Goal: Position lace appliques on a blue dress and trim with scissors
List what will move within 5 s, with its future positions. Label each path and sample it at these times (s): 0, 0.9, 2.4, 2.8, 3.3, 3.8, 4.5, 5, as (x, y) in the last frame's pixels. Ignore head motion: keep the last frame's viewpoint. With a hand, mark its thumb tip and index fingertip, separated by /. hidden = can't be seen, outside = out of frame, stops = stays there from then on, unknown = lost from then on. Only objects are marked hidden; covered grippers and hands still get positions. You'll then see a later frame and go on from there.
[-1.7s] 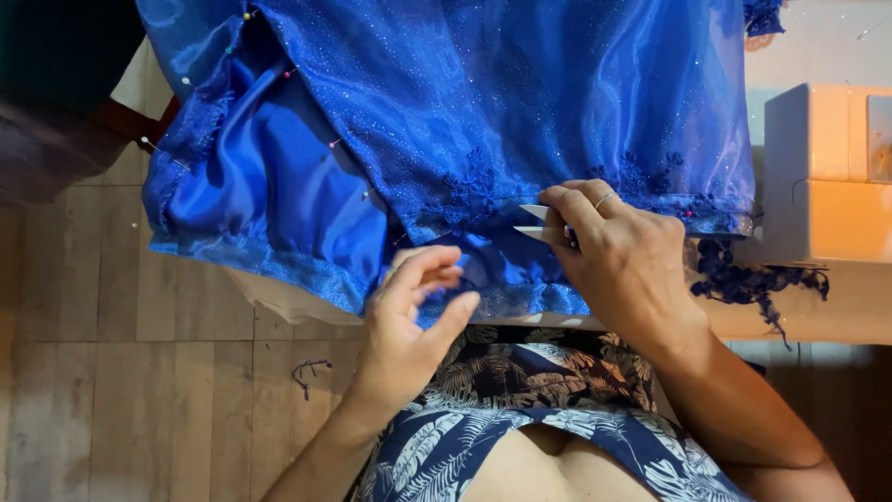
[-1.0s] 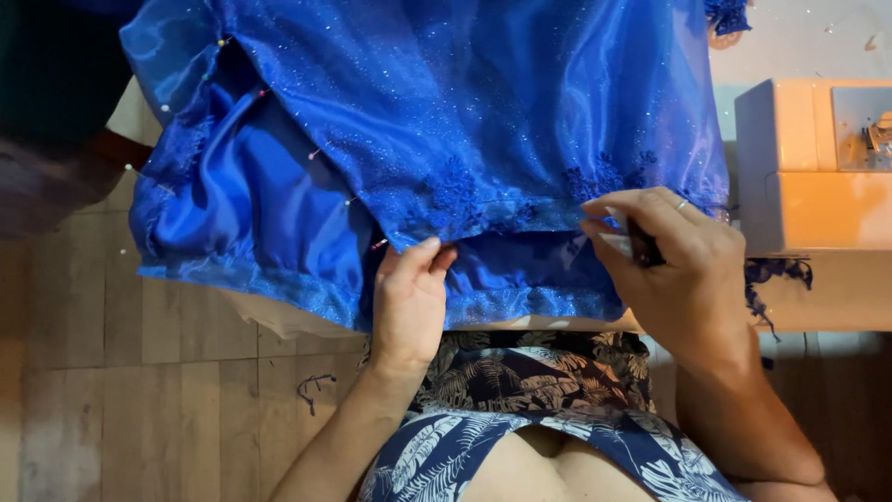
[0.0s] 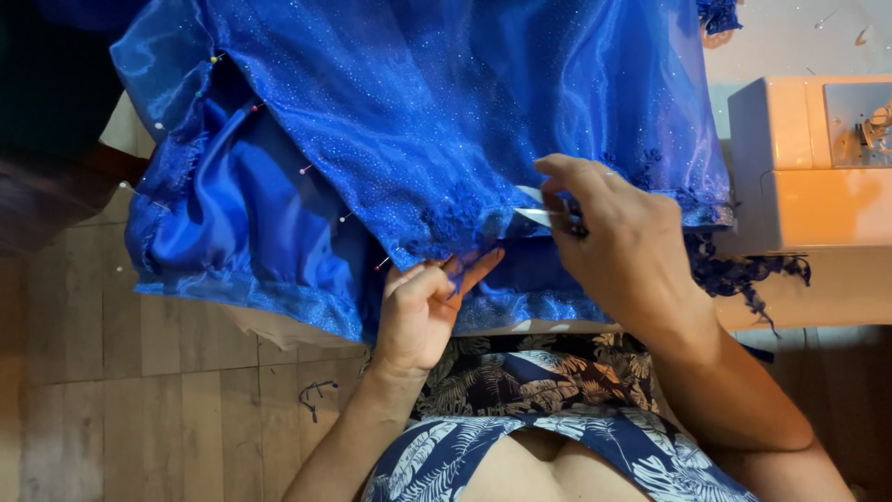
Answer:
thread snips with dark blue handle: (552, 212) (795, 323) (720, 305) (694, 289) (656, 279) (661, 271) (678, 284) (714, 274)
blue floral lace applique: (457, 220) (467, 216) (448, 272) stops
small blue lace sprig: (493, 223) (519, 234) hidden hidden hidden (595, 248) (515, 225) (529, 217)
left hand: (453, 287)/(442, 290) (489, 248)/(504, 249) (582, 266)/(592, 247) (554, 242)/(548, 230) (573, 275)/(560, 261) (574, 283)/(569, 244) (544, 223)/(542, 211) (525, 212)/(521, 185)
right hand: (560, 202)/(544, 165) (733, 308)/(737, 292) (661, 278)/(647, 262) (637, 271)/(630, 257) (618, 266)/(614, 254) (616, 279)/(613, 282) (633, 279)/(629, 273) (643, 249)/(659, 240)

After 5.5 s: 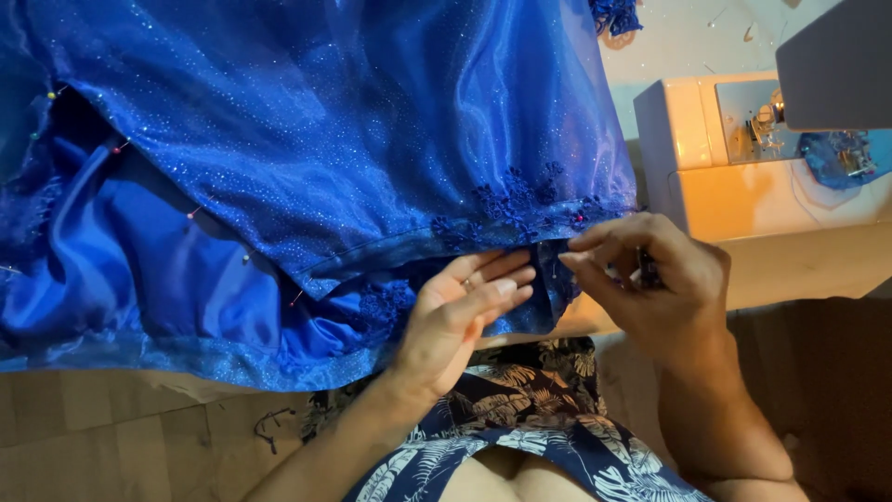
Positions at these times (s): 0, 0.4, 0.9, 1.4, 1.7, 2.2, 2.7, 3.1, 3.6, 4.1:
thread snips with dark blue handle: (641, 272) (575, 257) (570, 250) (610, 237) (599, 241) (585, 253) (579, 253) (578, 257) (581, 264) (582, 267)
left hand: (511, 289)/(514, 254) (500, 259)/(515, 255) (505, 249)/(518, 243) (503, 241)/(521, 240) (505, 239)/(524, 238) (504, 238)/(526, 238) (504, 238)/(523, 240) (505, 234)/(521, 238) (507, 236)/(526, 238) (509, 242)/(524, 236)
right hand: (567, 256)/(598, 264) (518, 238)/(552, 243) (514, 230)/(541, 228) (534, 226)/(578, 239) (532, 232)/(579, 245) (524, 234)/(567, 251) (518, 238)/(565, 248) (518, 238)/(561, 250) (558, 235)/(566, 255) (579, 255)/(548, 228)

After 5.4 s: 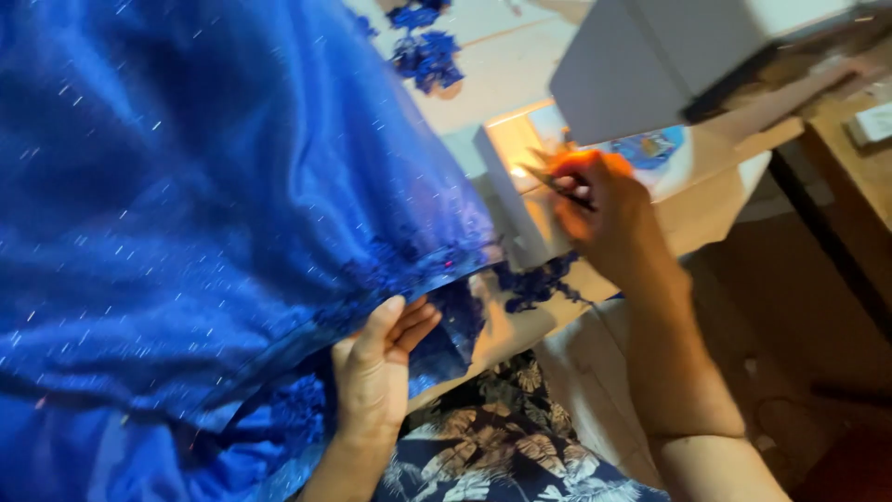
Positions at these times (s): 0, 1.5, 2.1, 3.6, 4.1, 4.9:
left hand: (398, 303)/(410, 305) (405, 292)/(420, 287) (408, 290)/(419, 291) (411, 291)/(416, 294) (383, 287)/(401, 291) (377, 286)/(393, 302)
right hand: (556, 200)/(561, 172) (715, 156)/(731, 161) (405, 284)/(412, 283) (388, 280)/(392, 281) (395, 281)/(398, 278) (405, 281)/(406, 277)

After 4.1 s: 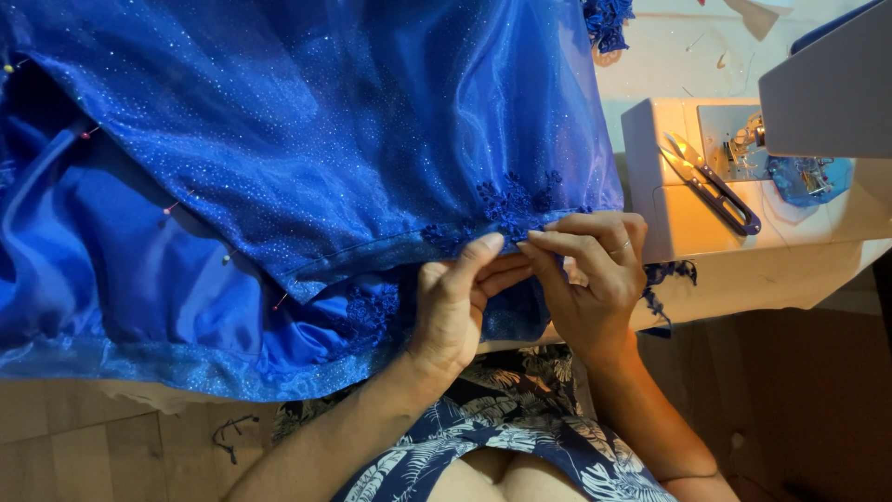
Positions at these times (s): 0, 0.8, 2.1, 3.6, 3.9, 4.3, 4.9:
white-headed sewing pin: (521, 240) (530, 240) (528, 241) (520, 240) (525, 239) (529, 228) (535, 211)
left hand: (505, 235)/(517, 246) (498, 233)/(507, 254) (498, 232)/(504, 252) (494, 230)/(503, 246) (497, 229)/(507, 246) (477, 220)/(492, 235) (595, 302)/(603, 287)
right hand: (525, 233)/(532, 232) (532, 237)/(538, 233) (533, 239)/(541, 232) (530, 235)/(536, 227) (531, 233)/(542, 230) (540, 219)/(548, 211) (705, 290)/(716, 290)

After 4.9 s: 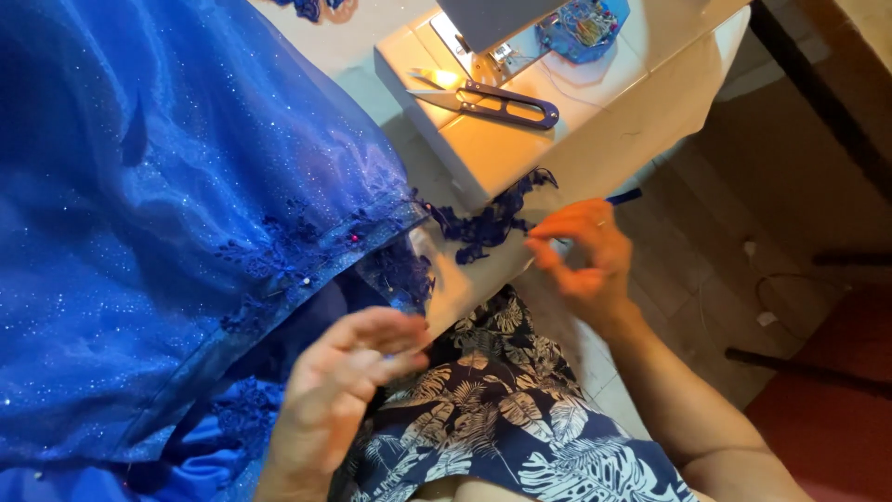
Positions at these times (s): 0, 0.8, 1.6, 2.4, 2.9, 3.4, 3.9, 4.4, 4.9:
blue lace trim piece with trailing stems: (495, 223) (464, 276) (234, 462) (220, 490) (211, 495) (205, 498) outside outside outside
left hand: (377, 355)/(400, 317) (465, 315)/(459, 310) (220, 497)/(213, 491) (213, 501)/(205, 493) outside outside outside/(103, 473) outside/(79, 486) outside/(53, 488)
right hand: (523, 243)/(531, 237) (542, 254)/(552, 223) (282, 472)/(256, 436) (264, 415)/(254, 421) (280, 496)/(250, 429) outside/(250, 461) outside outside outside

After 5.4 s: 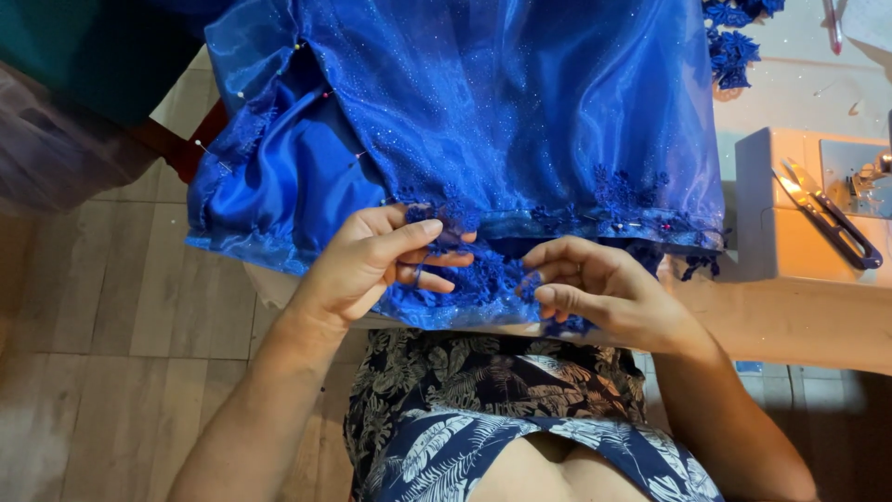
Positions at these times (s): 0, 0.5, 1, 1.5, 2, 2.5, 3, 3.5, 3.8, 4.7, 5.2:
blue lace trim piece with trailing stems: (439, 223) (427, 216) (414, 206) (384, 226) (371, 243) (375, 267) (537, 372) (534, 346) (532, 318) (495, 274) (500, 274)
left hand: (446, 223)/(446, 234) (428, 210)/(425, 227) (409, 202)/(412, 214) (379, 233)/(406, 238) (370, 250)/(391, 258) (384, 275)/(397, 273) (535, 382)/(558, 373) (545, 368)/(573, 300) (533, 348)/(544, 330) (497, 299)/(502, 254) (483, 297)/(506, 253)
right hand: (543, 296)/(525, 263) (554, 312)/(534, 264) (568, 318)/(552, 254) (573, 296)/(568, 273) (591, 294)/(592, 282) (592, 280)/(596, 269) (572, 275)/(556, 223) (550, 349)/(518, 337) (540, 325)/(529, 274) (534, 299)/(521, 282) (537, 294)/(525, 276)

